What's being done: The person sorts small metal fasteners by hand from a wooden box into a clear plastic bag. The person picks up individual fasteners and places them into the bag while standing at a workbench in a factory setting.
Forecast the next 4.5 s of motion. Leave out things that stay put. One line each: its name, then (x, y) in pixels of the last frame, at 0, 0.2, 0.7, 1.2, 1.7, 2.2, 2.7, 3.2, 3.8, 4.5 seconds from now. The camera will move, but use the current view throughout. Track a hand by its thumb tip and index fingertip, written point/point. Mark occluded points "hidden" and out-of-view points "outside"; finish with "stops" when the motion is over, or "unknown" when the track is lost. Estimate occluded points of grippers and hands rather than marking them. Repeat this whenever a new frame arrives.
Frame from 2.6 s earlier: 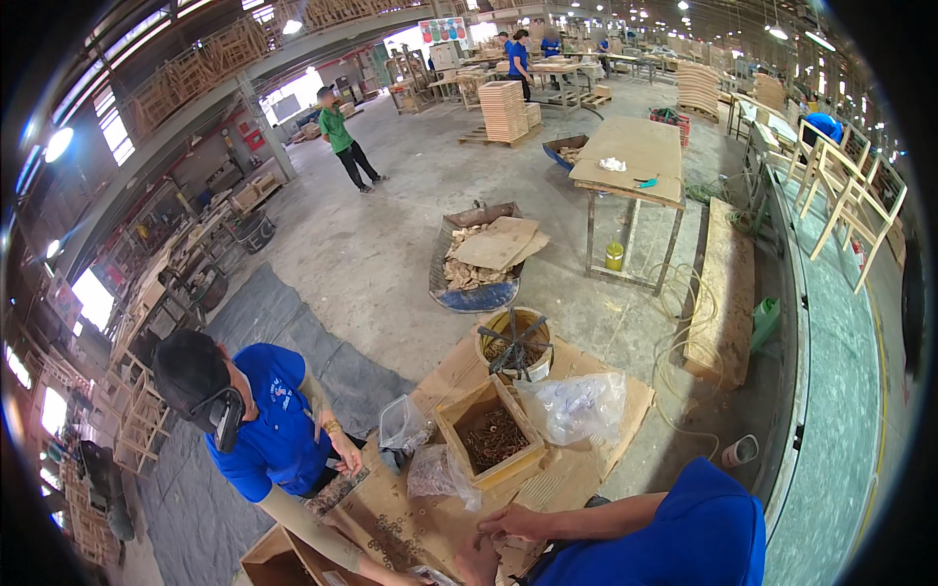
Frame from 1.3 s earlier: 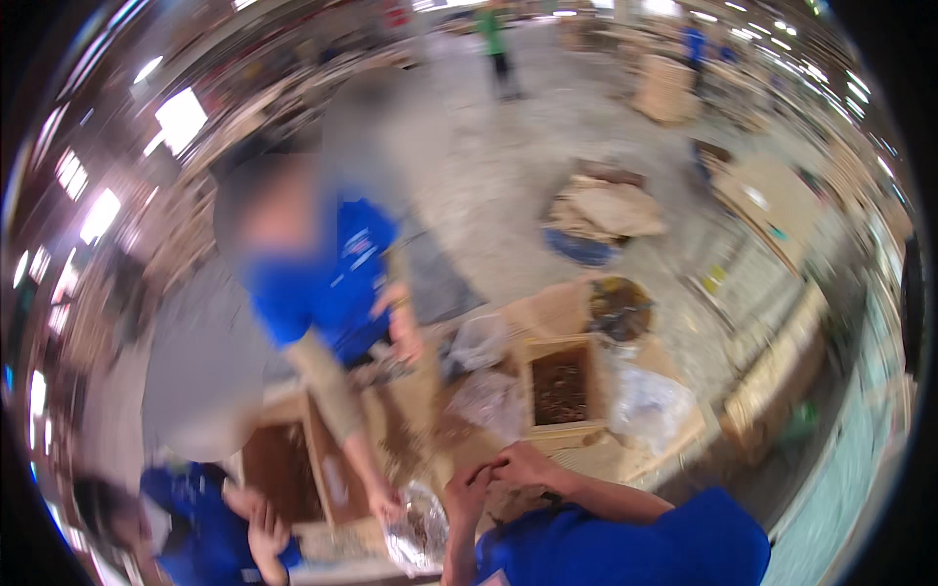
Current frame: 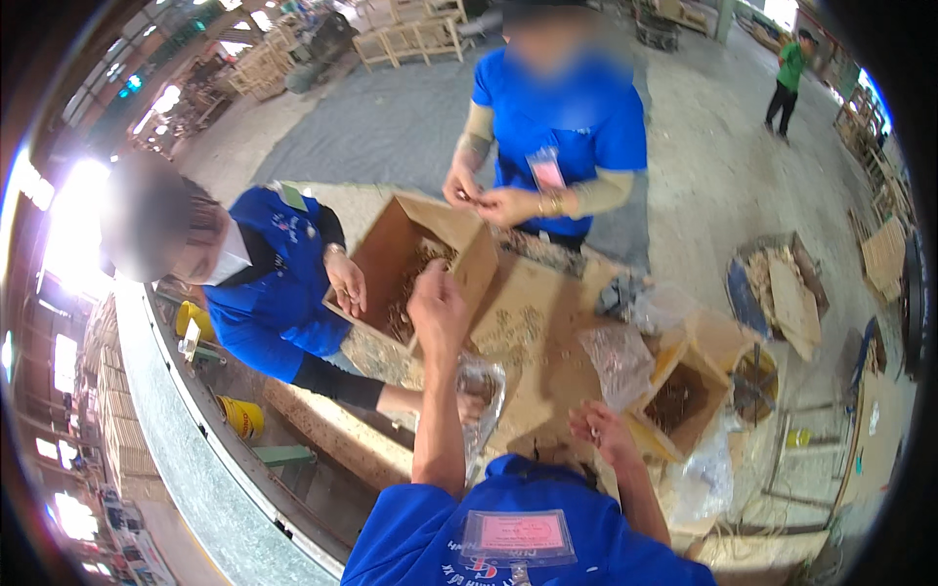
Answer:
handful of metal washers: (594, 429) (574, 435) (565, 448) (567, 444) (571, 448) (576, 452) (580, 455) (586, 457) (573, 461) hidden
brass screw: hidden hidden hidden hidden (572, 441) (579, 431) (567, 430) (468, 314) hidden hidden
left hand: (447, 276)/(441, 262) (558, 413)/(558, 407) (488, 394)/(480, 389) (487, 399)/(484, 398) (575, 442)/(576, 438) (581, 437)/(583, 431) (559, 436)/(564, 429) (466, 319)/(467, 310) (480, 409)/(473, 404) (471, 403)/(468, 401)
right hand: (590, 412)/(582, 404) (580, 418)/(570, 415) (569, 433)/(556, 430) (576, 429)/(562, 419) (571, 431)/(563, 428) (583, 427)/(572, 425) (582, 431)/(573, 430) (581, 440)/(577, 432) (573, 443)/(567, 435) (542, 401)/(546, 383)

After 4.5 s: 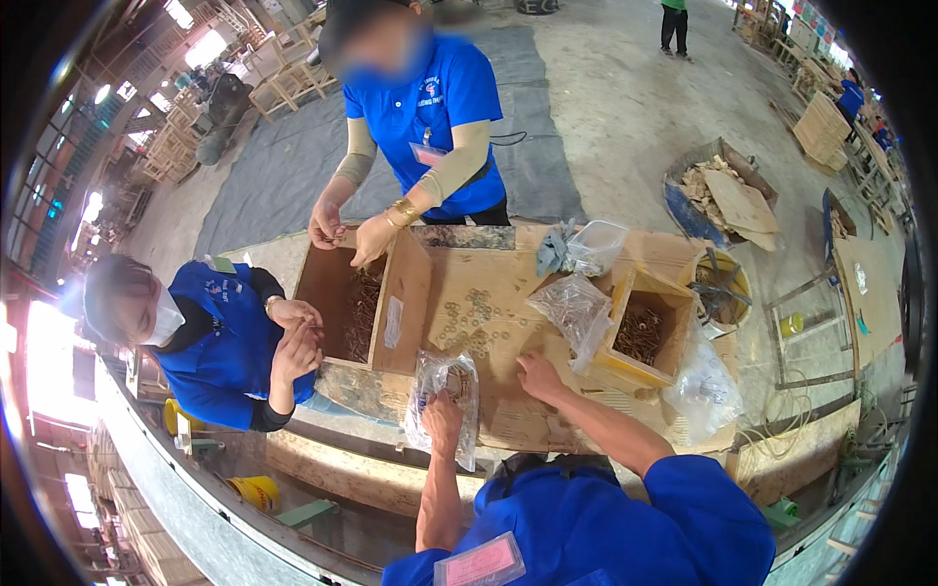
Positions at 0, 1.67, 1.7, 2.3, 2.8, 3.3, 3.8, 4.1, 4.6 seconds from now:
handful of metal washers: hidden (535, 363) (538, 367) (566, 400) hidden hidden hidden hidden hidden
small bunch of brass screws: hidden (507, 395) (508, 397) (550, 394) (550, 389) (542, 384) (533, 378) (526, 374) (548, 374)
left hand: (450, 398)/(448, 398) (498, 386)/(511, 388) (500, 383)/(513, 385) (552, 397)/(552, 391) (552, 399)/(553, 381) (561, 401)/(561, 372) (545, 388)/(547, 380) (535, 377)/(534, 380) (547, 376)/(552, 382)
right hand: (519, 375)/(517, 357) (525, 348)/(514, 353) (530, 352)/(519, 356) (561, 385)/(554, 384) (557, 386)/(552, 394) (552, 393)/(547, 397) (548, 397)/(548, 394) (568, 377)/(554, 381) (552, 382)/(543, 380)

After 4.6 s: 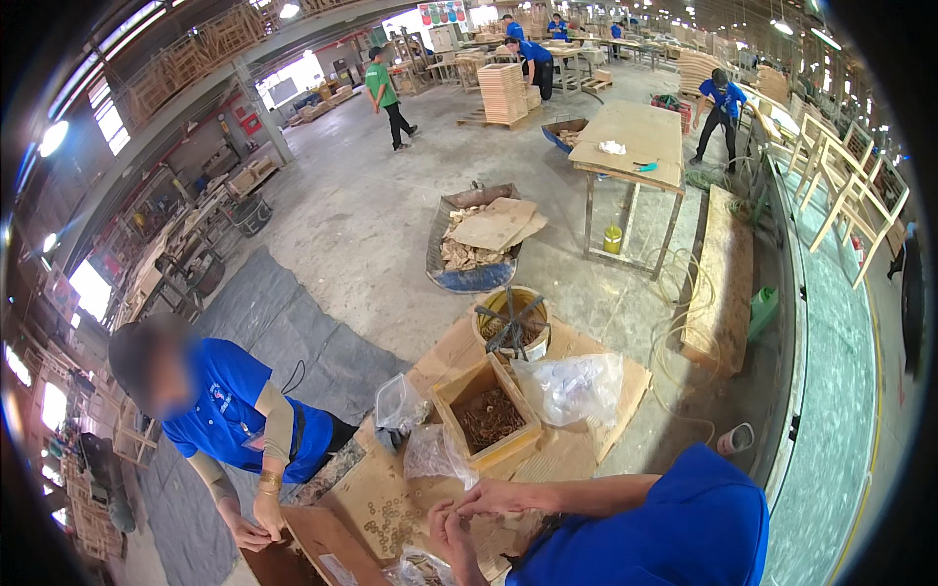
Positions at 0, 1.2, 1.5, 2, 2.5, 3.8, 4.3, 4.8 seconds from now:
handful of metal washers: hidden hidden hidden hidden hidden (473, 500) (483, 518) (490, 519)
small bunch of brass screws: (451, 513) (462, 519) (463, 516) (454, 506) (426, 517) hidden hidden hidden
left hand: (451, 515)/(460, 514) (471, 517)/(470, 523) (472, 516)/(471, 520) (455, 512)/(455, 506) (420, 516)/(425, 514) (302, 547)/(301, 549) (432, 565)/(437, 567) (443, 563)/(439, 563)
right hand: (461, 513)/(458, 516) (466, 499)/(459, 502) (465, 504)/(456, 504) (458, 514)/(456, 513) (441, 524)/(441, 519) (462, 495)/(453, 498) (467, 511)/(462, 516) (478, 509)/(471, 514)

